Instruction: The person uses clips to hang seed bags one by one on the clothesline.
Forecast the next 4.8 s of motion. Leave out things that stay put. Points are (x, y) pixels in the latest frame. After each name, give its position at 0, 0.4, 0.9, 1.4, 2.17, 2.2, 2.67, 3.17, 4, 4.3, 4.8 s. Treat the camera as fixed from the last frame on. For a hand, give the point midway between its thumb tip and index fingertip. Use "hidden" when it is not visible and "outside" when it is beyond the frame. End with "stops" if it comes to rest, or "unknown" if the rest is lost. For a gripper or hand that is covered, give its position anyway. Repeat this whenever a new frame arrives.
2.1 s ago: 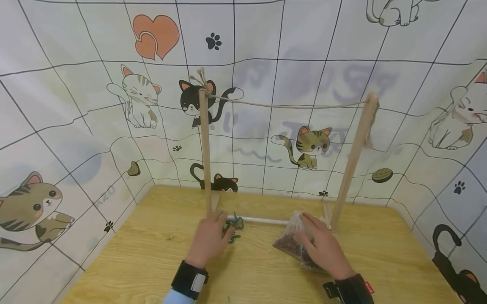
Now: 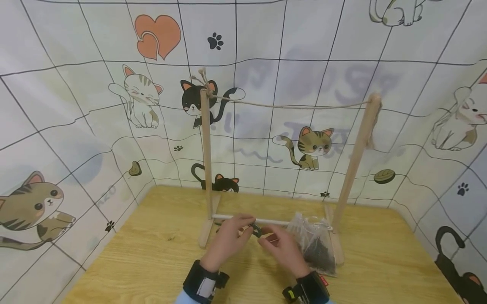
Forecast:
green clip: (256, 230) (258, 230) (257, 227) (255, 228) (250, 228) (249, 228) (249, 229) (249, 227) (241, 192) (234, 154) (230, 98)
bag of black seeds: (319, 250) (319, 250) (319, 250) (319, 250) (319, 250) (319, 250) (316, 247) (319, 247) (290, 224) (278, 205) (258, 172)
left hand: (257, 224) (259, 224) (257, 221) (258, 221) (252, 219) (251, 219) (251, 220) (249, 219) (239, 190) (234, 149) (228, 88)
right hand: (263, 234) (264, 238) (262, 236) (262, 235) (320, 225) (323, 225) (329, 231) (324, 234) (291, 208) (279, 187) (263, 154)

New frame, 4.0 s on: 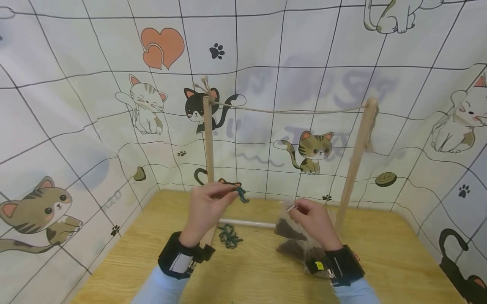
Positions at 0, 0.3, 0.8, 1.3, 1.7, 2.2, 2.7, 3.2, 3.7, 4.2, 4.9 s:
green clip: (242, 194) (236, 157) (231, 104) (229, 105) (230, 107) (230, 109) (231, 111) (230, 114) (233, 121) stops
bag of black seeds: (288, 222) (276, 204) (258, 172) (251, 155) (245, 142) (240, 135) (237, 138) (234, 144) (239, 149) stops
left hand: (240, 192) (236, 152) (229, 94) (228, 93) (228, 97) (230, 98) (231, 102) (236, 113) (233, 119) (226, 155) (237, 204)
right hand: (292, 210) (280, 189) (264, 157) (256, 139) (251, 127) (244, 117) (241, 119) (243, 127) (264, 137) (305, 165) (312, 206)

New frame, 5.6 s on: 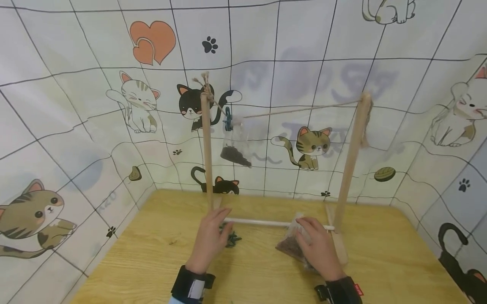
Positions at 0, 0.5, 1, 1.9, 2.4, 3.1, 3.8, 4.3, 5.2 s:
left hand: (236, 217) (235, 230) (236, 238) (240, 235) (258, 227) (262, 226) (259, 228) (254, 227) (252, 227)
right hand: (298, 227) (280, 233) (266, 232) (263, 237) (263, 234) (265, 233) (262, 234) (287, 222) (301, 220)

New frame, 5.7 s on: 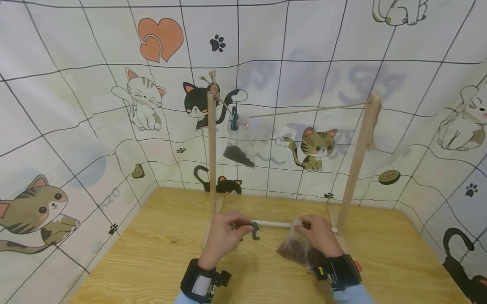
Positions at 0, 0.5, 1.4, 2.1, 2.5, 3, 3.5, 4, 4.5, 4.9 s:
green clip: (255, 231) (255, 230) (254, 213) (257, 122) (259, 113) (261, 119) (263, 122) (263, 124) stops
bag of reddish-brown seeds: (293, 243) (294, 247) (290, 238) (286, 190) (281, 181) (274, 160) (267, 145) (264, 146) (265, 149) (264, 150)
left hand: (256, 227) (256, 225) (255, 211) (261, 112) (264, 99) (266, 105) (268, 108) (271, 113) (270, 120) (258, 121)
right hand: (300, 228) (299, 236) (295, 221) (295, 172) (292, 163) (286, 140) (276, 123) (274, 121) (273, 128) (289, 137)

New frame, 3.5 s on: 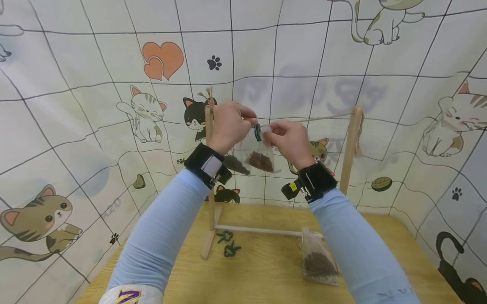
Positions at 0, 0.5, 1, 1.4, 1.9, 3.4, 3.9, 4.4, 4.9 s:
left hand: (260, 119) (263, 123) (262, 129) (250, 130) (234, 173) (238, 231) (240, 247) (241, 252) (237, 254)
right hand: (268, 132) (266, 130) (265, 137) (280, 144) (298, 182) (288, 236) (260, 242) (254, 246) (255, 245)

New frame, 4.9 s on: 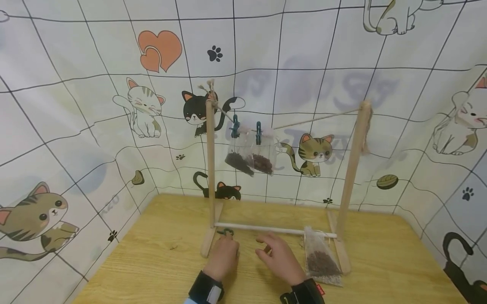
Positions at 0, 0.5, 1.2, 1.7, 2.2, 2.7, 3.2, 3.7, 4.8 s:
left hand: (238, 253) (246, 244) (257, 232) (260, 229) (258, 231) (255, 230) (254, 234) (255, 234) (259, 234)
right hand: (257, 245) (262, 241) (261, 237) (262, 240) (260, 241) (282, 235) (316, 232) (318, 236) (322, 246)

